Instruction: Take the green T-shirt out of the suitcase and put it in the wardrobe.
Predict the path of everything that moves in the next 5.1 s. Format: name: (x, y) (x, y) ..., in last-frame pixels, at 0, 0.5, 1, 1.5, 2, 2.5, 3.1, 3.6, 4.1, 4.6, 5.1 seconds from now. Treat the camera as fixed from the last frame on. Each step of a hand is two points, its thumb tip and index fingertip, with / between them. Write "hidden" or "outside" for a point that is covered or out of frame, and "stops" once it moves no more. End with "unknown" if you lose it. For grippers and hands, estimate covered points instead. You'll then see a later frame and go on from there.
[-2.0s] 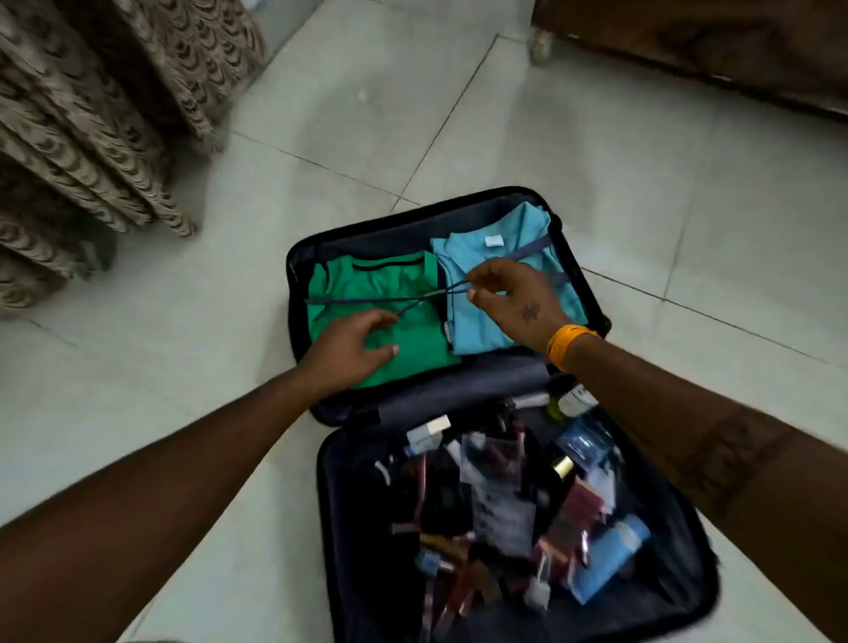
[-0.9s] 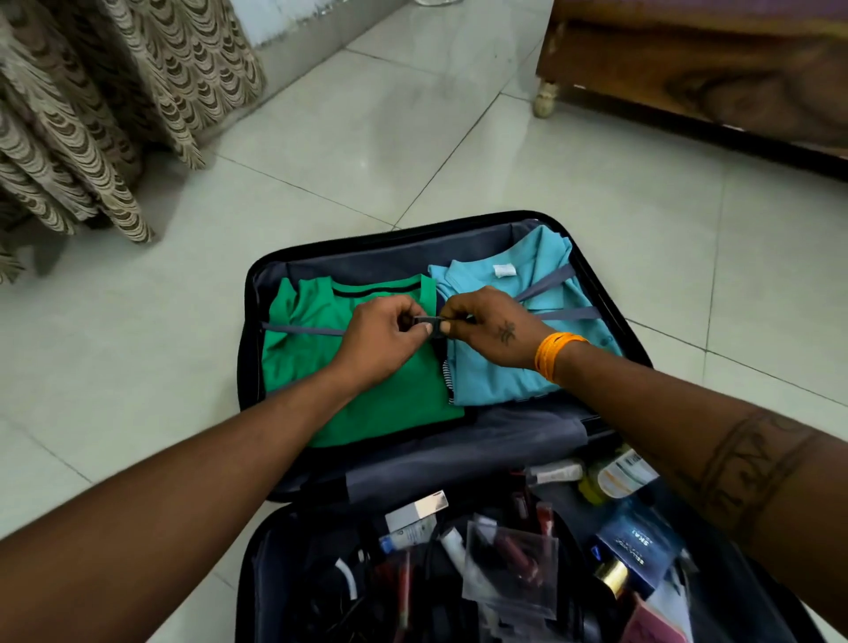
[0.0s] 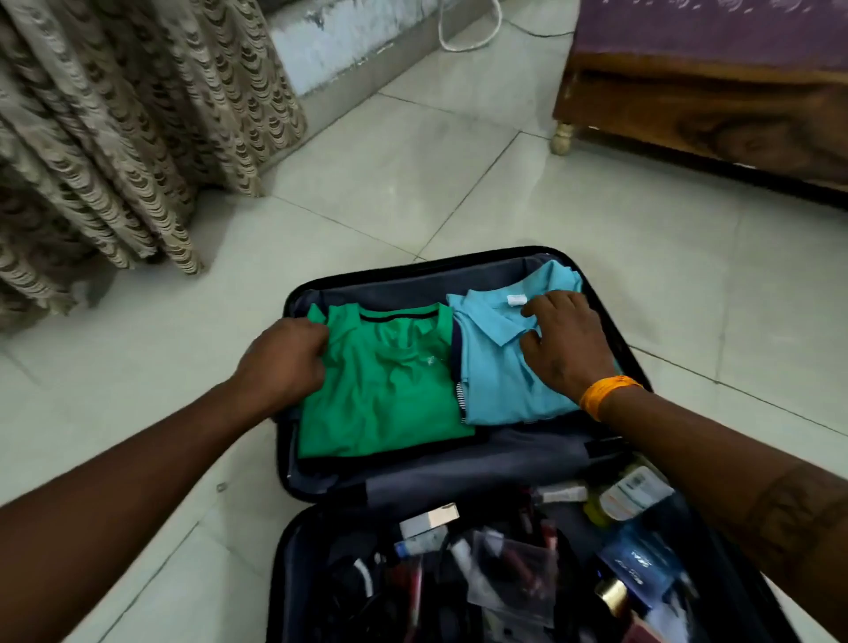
green folded T-shirt: (384, 379) (385, 375) (389, 371) (381, 372) (384, 372) (391, 370) (391, 371) (378, 336) hidden hidden hidden
grey suitcase strap with buckle: (313, 359) (280, 369) (280, 369) (280, 369) (280, 369) (280, 369) hidden hidden hidden hidden hidden
left hand: (306, 369)/(308, 360) (357, 414)/(349, 378) (351, 371)/(319, 356) (362, 402)/(332, 392) (336, 376)/(321, 379) (354, 355)/(322, 359) (358, 357)/(347, 358) (319, 319)/(317, 310) unknown
right hand: (534, 339)/(534, 319) (421, 403)/(433, 395) (421, 376)/(449, 381) (393, 362)/(431, 373) (389, 359)/(428, 366) (404, 356)/(422, 354) (417, 360)/(426, 346) (433, 318)/(436, 301) unknown

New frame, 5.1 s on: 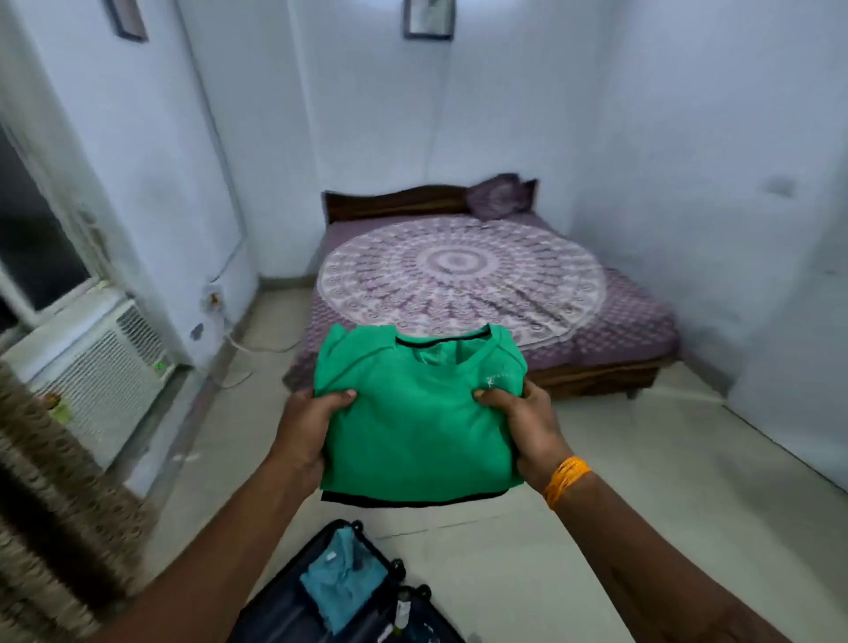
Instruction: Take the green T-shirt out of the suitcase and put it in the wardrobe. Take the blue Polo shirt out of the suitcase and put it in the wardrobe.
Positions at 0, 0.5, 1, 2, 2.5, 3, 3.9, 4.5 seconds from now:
green folded T-shirt: (419, 415) outside hidden hidden hidden hidden hidden hidden
left hand: (365, 398)/(368, 379) (837, 491)/(843, 468) unknown
right hand: (487, 402)/(488, 382) outside unknown

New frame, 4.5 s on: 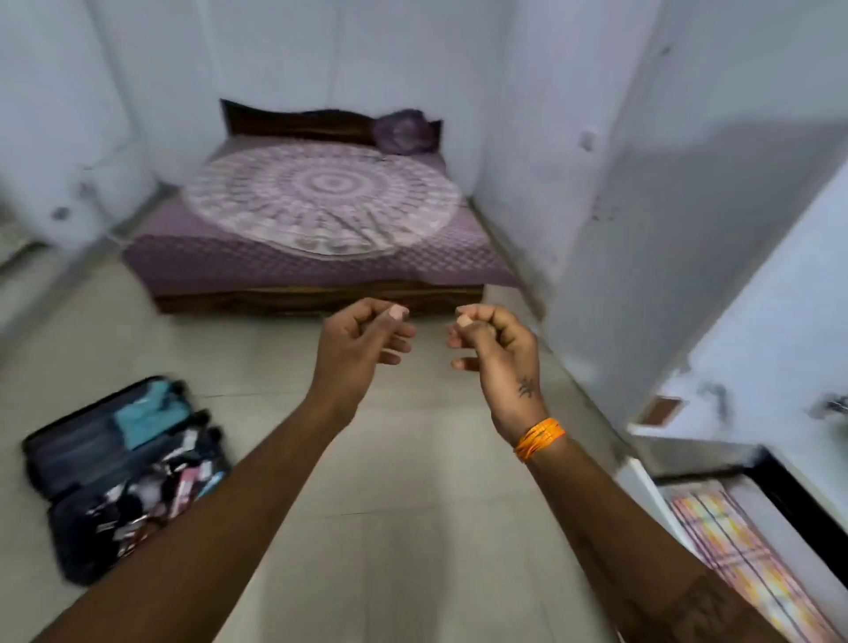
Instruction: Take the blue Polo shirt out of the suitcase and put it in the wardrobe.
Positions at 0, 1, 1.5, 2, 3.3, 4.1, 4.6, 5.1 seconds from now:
light blue folded polo shirt: (151, 414) (151, 414) (151, 414) (151, 414) (131, 428) (73, 386) (73, 268) (161, 226)
left hand: (397, 310)/(404, 318) outside (21, 358)/(31, 363) (102, 416)/(106, 420) (116, 439)/(114, 440) (54, 393)/(53, 390) (40, 267)/(43, 267) (151, 219)/(162, 209)
right hand: (464, 322)/(458, 317) (13, 319)/(7, 322) (87, 342)/(88, 345) (150, 408)/(159, 403) (141, 421)/(155, 422) (89, 379)/(97, 373) (104, 265)/(109, 264) (174, 229)/(203, 230)

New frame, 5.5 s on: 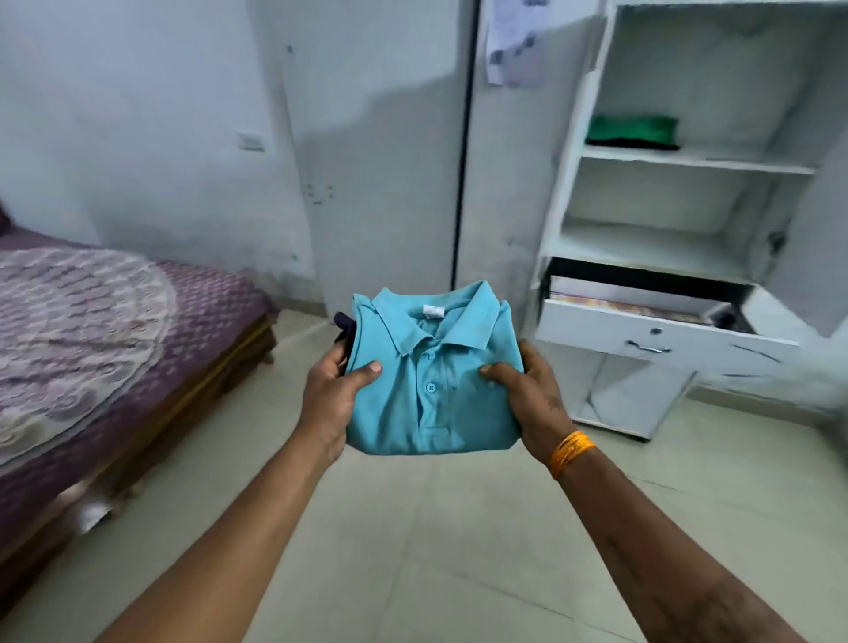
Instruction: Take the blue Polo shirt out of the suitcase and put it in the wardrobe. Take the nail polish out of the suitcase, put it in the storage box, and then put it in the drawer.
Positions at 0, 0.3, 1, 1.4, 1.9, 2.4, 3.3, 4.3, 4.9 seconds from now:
light blue folded polo shirt: (432, 373) (603, 325) (741, 209) (764, 141) (772, 102) (741, 142) (756, 119) hidden hidden
left hand: (390, 368)/(385, 341) (555, 315)/(551, 291) (705, 194)/(708, 179) (730, 131)/(737, 119) (745, 94)/(744, 82) (715, 133)/(715, 131) (714, 113)/(715, 106) (578, 227)/(576, 227) (587, 524)/(574, 508)
right hand: (494, 369)/(497, 348) (656, 324)/(658, 305) (794, 205)/(796, 193) (807, 140)/(811, 129) (816, 100)/(821, 84) (787, 130)/(793, 126) (756, 111)/(753, 109) (597, 218)/(591, 227) (554, 395)/(552, 413)

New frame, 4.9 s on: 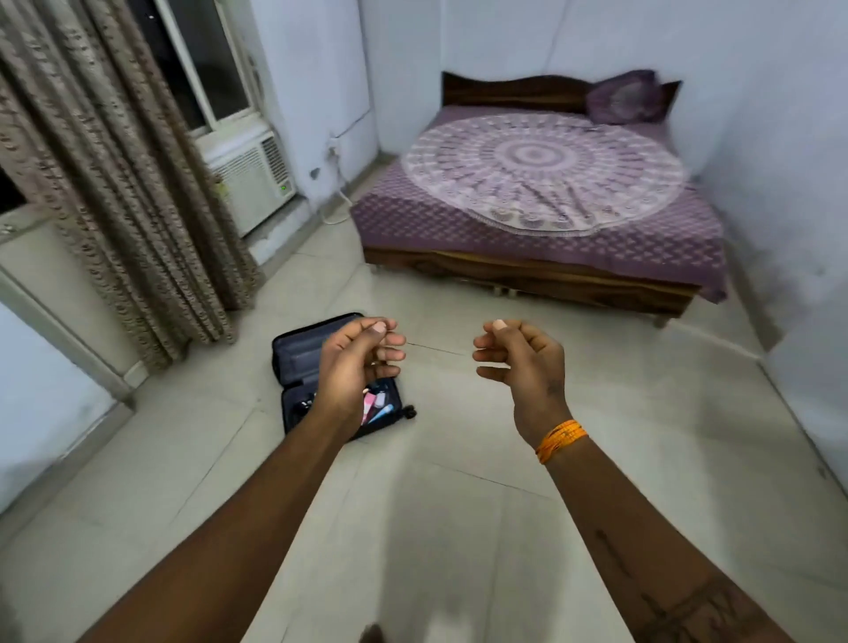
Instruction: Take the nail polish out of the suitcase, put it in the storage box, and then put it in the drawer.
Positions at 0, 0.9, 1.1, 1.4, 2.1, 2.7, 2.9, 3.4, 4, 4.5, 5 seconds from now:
clear plastic storage box: hidden (337, 393) (337, 393) (337, 393) (339, 397) (354, 382) (372, 379) (422, 388) (434, 406) stops
left hand: (381, 332)/(394, 331) (254, 307)/(262, 308) (273, 318)/(277, 318) (298, 356)/(301, 357) (331, 397)/(329, 392) (347, 378)/(347, 374) (363, 375)/(364, 373) (410, 382)/(409, 388) (422, 402)/(421, 402) (420, 391)/(422, 388) (371, 381)/(372, 380)
right hand: (499, 329)/(484, 336) (334, 299)/(331, 307) (337, 308)/(335, 315) (345, 352)/(345, 354) (332, 395)/(347, 384) (356, 379)/(364, 375) (374, 378)/(382, 376) (426, 389)/(430, 387) (436, 402)/(441, 401) (434, 398)/(440, 394) (386, 382)/(386, 379)

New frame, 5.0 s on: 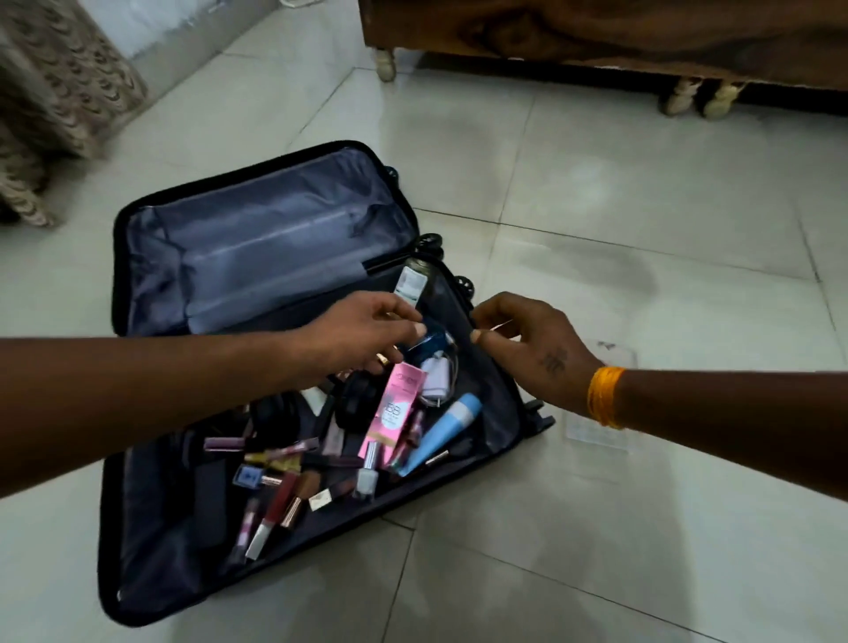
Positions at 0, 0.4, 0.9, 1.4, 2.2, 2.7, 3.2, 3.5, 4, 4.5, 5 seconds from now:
slim pink and silver cosmetic tube: (294, 449) (294, 449) (294, 449) (286, 450) (311, 429) (314, 389) (310, 417) (319, 418) (305, 413) (314, 418) (317, 424)
pink cosmetic tube with grey cap: (245, 529) (245, 529) (245, 529) (245, 529) (245, 529) (245, 529) (245, 529) (245, 529) (245, 529) (242, 521) (238, 511)
left hand: (421, 329)/(422, 323) (324, 408)/(323, 410) (288, 501)/(267, 493) (250, 449)/(257, 444) (245, 440)/(242, 429) (257, 385)/(245, 379) (250, 406)/(251, 385) (251, 413)/(253, 387) (216, 383)/(224, 371) (261, 496)/(248, 495) (264, 486)/(252, 493)
right hand: (478, 331)/(476, 321) (375, 404)/(385, 408) (317, 447)/(337, 441) (277, 450)/(292, 433) (296, 418)/(287, 414) (285, 390)/(293, 392) (287, 423)/(289, 418) (297, 423)/(297, 421) (281, 408)/(287, 420) (288, 418)/(293, 427) (290, 427)/(294, 434)

